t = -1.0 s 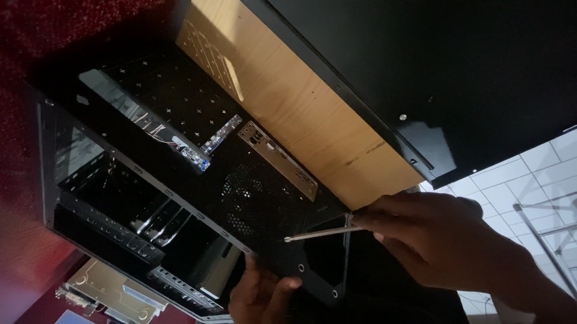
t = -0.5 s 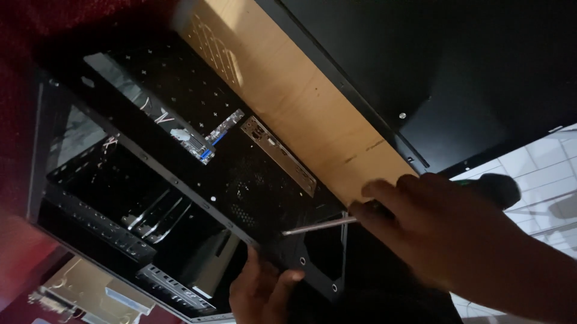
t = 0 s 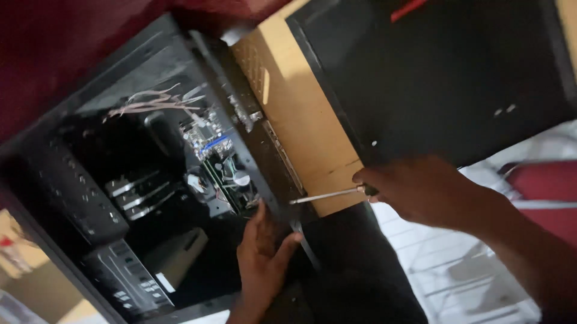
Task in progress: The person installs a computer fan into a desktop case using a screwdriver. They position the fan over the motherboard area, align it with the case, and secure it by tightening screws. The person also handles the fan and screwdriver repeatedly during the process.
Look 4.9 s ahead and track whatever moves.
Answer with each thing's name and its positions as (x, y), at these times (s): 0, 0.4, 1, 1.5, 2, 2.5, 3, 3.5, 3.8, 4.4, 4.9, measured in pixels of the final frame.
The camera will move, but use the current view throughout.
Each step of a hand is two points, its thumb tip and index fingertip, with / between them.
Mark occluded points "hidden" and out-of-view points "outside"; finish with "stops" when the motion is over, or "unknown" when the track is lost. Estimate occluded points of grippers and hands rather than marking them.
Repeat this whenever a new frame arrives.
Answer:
screwdriver with green and black handle: (361, 190) (347, 176) (388, 152) (396, 148) (416, 155) (405, 167) (379, 166) (363, 179) (356, 181) stops
left hand: (299, 238)/(262, 203) (282, 237)/(265, 199) (283, 236)/(253, 196) (275, 247)/(250, 206) (281, 243)/(260, 208) (287, 241)/(265, 209) (297, 249)/(259, 203) (295, 245)/(258, 206) (293, 244)/(261, 203) (300, 253)/(249, 204) (301, 251)/(259, 206)
right hand: (382, 199)/(362, 183) (358, 183)/(338, 175) (398, 167)/(382, 149) (401, 157)/(391, 143) (426, 182)/(411, 152) (400, 173)/(415, 167) (391, 182)/(391, 165) (368, 183)/(377, 183) (372, 202)/(365, 181) (365, 190)/(352, 173) (371, 193)/(362, 169)

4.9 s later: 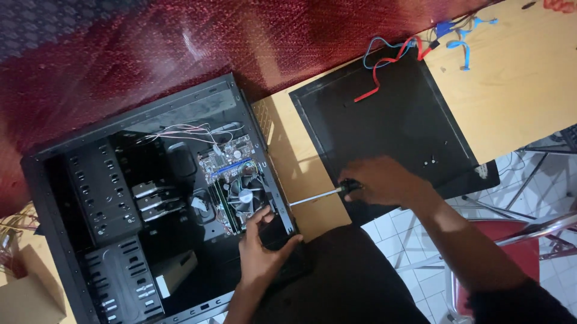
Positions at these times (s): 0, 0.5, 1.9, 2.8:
right hand: (350, 199)/(343, 184) (353, 200)/(341, 184) (349, 206)/(337, 200) (342, 192)/(343, 190)

